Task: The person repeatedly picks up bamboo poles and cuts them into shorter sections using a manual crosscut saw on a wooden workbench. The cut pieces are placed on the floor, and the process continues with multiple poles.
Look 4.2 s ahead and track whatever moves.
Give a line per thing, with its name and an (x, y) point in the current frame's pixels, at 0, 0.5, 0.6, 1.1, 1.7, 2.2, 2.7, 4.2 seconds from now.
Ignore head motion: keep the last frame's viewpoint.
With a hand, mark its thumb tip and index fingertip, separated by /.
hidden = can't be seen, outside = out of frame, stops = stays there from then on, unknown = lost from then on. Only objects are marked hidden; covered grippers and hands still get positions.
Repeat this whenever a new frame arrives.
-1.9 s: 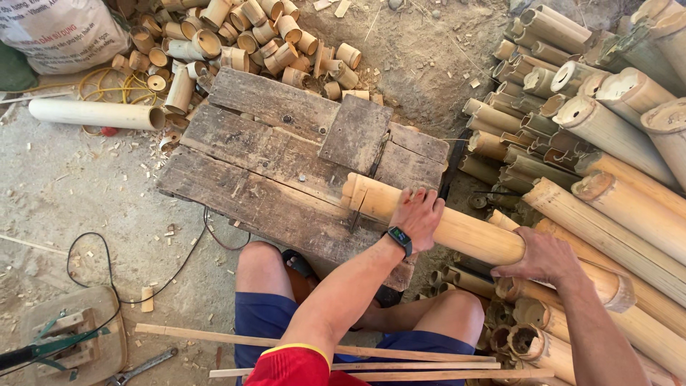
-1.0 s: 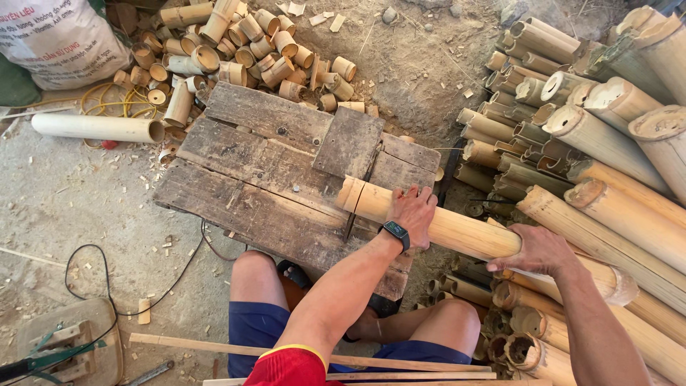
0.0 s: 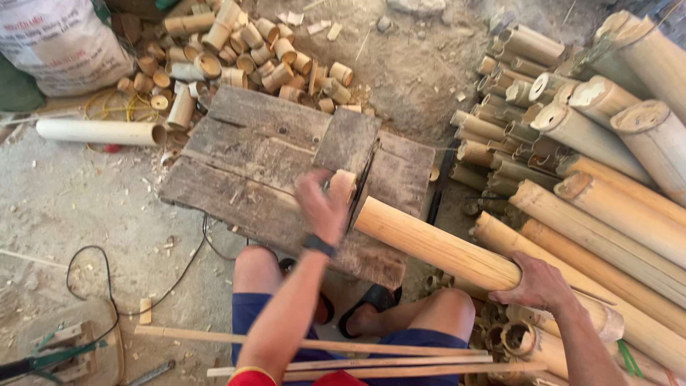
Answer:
smooth yellow bamboo pole: (488, 268) (474, 307) (468, 307) (409, 299) (411, 305) (405, 300) (438, 293) (459, 264)
thin bamboo measuring stick: (584, 293) (574, 330) (543, 320) (392, 273) (412, 292) (403, 289) (439, 281) (471, 252)
short bamboo end ring: (342, 187) (300, 135) (278, 89) hidden hidden hidden hidden hidden
left hand: (341, 179)/(326, 176) (290, 152)/(283, 146) (301, 175)/(289, 167) (308, 248)/(289, 230) (288, 247)/(284, 245) (289, 251)/(282, 250) (296, 253)/(289, 244) (436, 282)/(441, 254)
right hand: (495, 299)/(509, 259) (483, 342)/(498, 300) (473, 340)/(493, 297) (441, 302)/(440, 286) (418, 309)/(422, 284) (390, 323)/(377, 328) (461, 298)/(446, 281) (470, 295)/(485, 250)

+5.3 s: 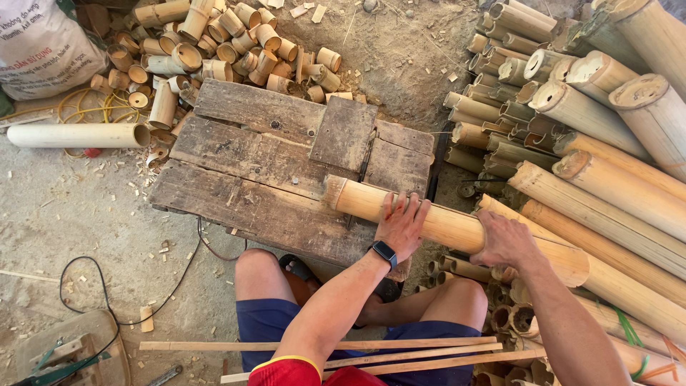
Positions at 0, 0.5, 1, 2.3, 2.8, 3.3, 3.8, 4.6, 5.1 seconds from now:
smooth yellow bamboo pole: (456, 229) (457, 221) (458, 217) (465, 213) (459, 208) (464, 214) (485, 253) (242, 320) (194, 320)
thin bamboo measuring stick: hidden hidden hidden hidden hidden hidden hidden (332, 289) (356, 229)
short bamboo end ring with node: hidden hidden hidden (341, 181) (336, 180) (337, 180) (335, 191) (335, 191) (272, 190)
left hand: (419, 240)/(425, 199) (425, 233)/(428, 198) (415, 220)/(423, 186) (429, 229)/(429, 184) (418, 224)/(419, 184) (415, 210)/(426, 178) (428, 244)/(433, 213) (271, 316)/(269, 293) (209, 312)/(214, 295)
right hand: (476, 264)/(481, 220) (484, 258)/(499, 215) (486, 257)/(499, 218) (495, 249)/(498, 227) (479, 236)/(501, 212) (484, 219)/(503, 220) (500, 278)/(510, 230) (358, 308)/(376, 279) (391, 251)/(401, 254)

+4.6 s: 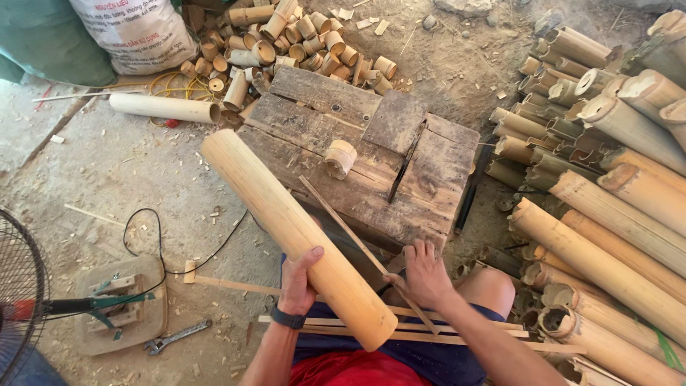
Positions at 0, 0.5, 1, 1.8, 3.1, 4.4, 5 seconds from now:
smooth yellow bamboo pole: (298, 238) (257, 238) (229, 210) (167, 131) stops
pale cracked bamboo pole: hidden hidden hidden hidden (658, 332) (673, 300) (457, 286)
thin bamboo measuring stick: (367, 253) (396, 203) (304, 194) (330, 185) (657, 307) outside (458, 279)
left hand: (317, 252)/(315, 237) (265, 239)/(267, 232) (238, 205)/(242, 207) (253, 173)/(243, 165) (552, 283)/(532, 278) (588, 259)/(588, 224) (339, 220)/(339, 212)
right hand: (390, 273)/(409, 251) (427, 226)/(435, 233) (335, 247)/(340, 248) (363, 243)/(359, 242) (582, 370)/(576, 351) outside (500, 307)/(502, 288)

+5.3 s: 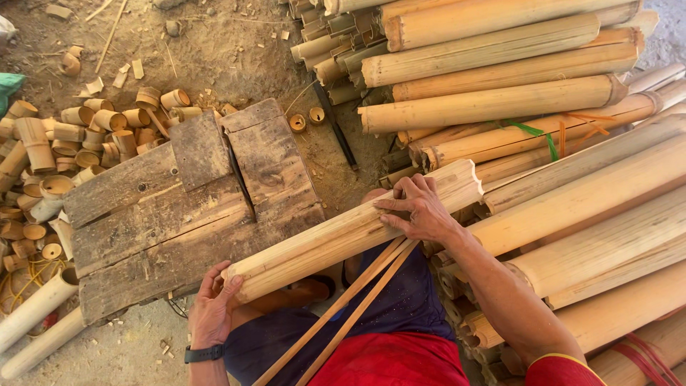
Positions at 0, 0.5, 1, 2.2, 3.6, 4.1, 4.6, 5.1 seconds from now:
pale cracked bamboo pole: (352, 233) (364, 222) (386, 166) (358, 162) (356, 140) (357, 126) (354, 127) (361, 131)
thin bamboo measuring stick: (348, 228) (356, 215) (378, 158) (358, 154) (350, 130) (365, 107) stops
left hand: (236, 279)/(228, 262) (248, 269)/(235, 252) (253, 270)/(230, 247) (349, 203)/(337, 181) (312, 163)/(306, 143) (306, 150)/(303, 125) (313, 157)/(300, 123) (315, 163)/(301, 134)
right hand: (384, 220)/(378, 204) (353, 246)/(341, 253) (365, 193)/(385, 164) (381, 182)/(365, 134) (382, 153)/(374, 124) (406, 138)/(402, 102) (399, 146)/(403, 105) (401, 147)/(402, 101)

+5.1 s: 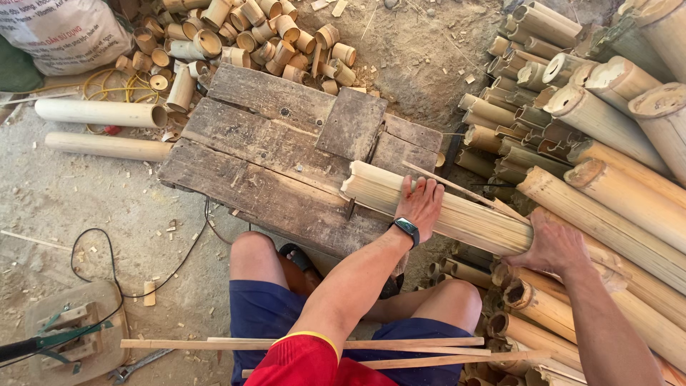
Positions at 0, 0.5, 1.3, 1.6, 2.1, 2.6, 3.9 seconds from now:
pale cracked bamboo pole: (482, 226) (480, 225) (487, 225) (485, 219) (484, 225) (484, 226) (454, 287)
left hand: (423, 218)/(435, 189) (419, 221)/(432, 194) (429, 212)/(434, 194) (427, 215)/(432, 187) (421, 212)/(441, 190) (424, 216)/(438, 188) (405, 301)/(420, 258)
right hand: (502, 266)/(532, 230) (514, 268)/(533, 234) (509, 264)/(529, 224) (505, 253)/(531, 221) (506, 251)/(530, 226) (508, 243)/(531, 221) (518, 243)/(522, 239)

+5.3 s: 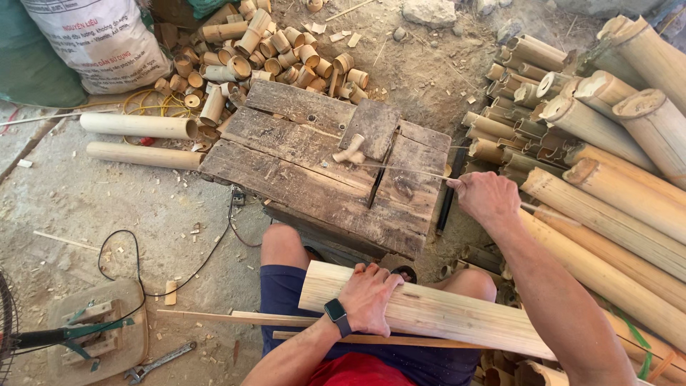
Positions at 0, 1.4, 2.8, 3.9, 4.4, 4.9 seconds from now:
pale cracked bamboo pole: (439, 313) (418, 233) (429, 246) (470, 223) (471, 217) (475, 208)
thin bamboo measuring stick: (456, 180) (434, 230) (448, 237) (481, 214) (481, 208) (484, 202)
long curved bamboo fragment: (349, 149) (300, 107) stops
small bamboo chip: (356, 158) (323, 118) stops
left hand: (383, 329)/(398, 279) (375, 215)/(369, 200) (380, 222)/(380, 218) (429, 227)/(442, 199) (422, 216)/(439, 193) (432, 215)/(436, 179)
right hand: (452, 175)/(459, 181) (458, 254)/(459, 242) (442, 273)/(459, 234) (466, 241)/(470, 209) (465, 237)/(471, 207) (489, 237)/(511, 208)

